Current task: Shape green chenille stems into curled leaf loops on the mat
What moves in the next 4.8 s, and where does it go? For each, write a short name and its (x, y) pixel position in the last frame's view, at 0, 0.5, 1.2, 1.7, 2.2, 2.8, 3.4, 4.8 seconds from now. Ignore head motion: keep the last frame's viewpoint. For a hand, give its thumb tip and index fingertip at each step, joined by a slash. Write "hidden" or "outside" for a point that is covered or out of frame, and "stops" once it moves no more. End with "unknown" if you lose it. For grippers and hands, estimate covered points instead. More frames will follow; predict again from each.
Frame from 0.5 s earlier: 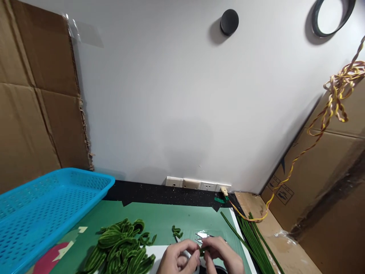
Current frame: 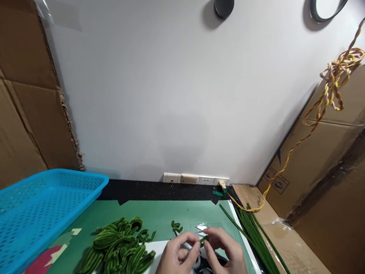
short green chenille stem piece: (203, 240) (201, 238) (203, 236) (204, 246) (200, 251) (206, 246) (209, 246) (206, 244)
left hand: (202, 242)/(200, 247) (202, 239)/(200, 241) (201, 238)/(201, 239) (200, 237)/(203, 252) (200, 238)/(202, 255) (204, 242)/(205, 252) (208, 248)/(209, 252) (207, 245)/(206, 256)
right hand: (207, 242)/(202, 235) (208, 237)/(205, 235) (206, 244)/(206, 246) (214, 249)/(206, 245) (211, 258)/(202, 253) (214, 251)/(207, 251) (214, 250)/(210, 254) (213, 254)/(207, 250)

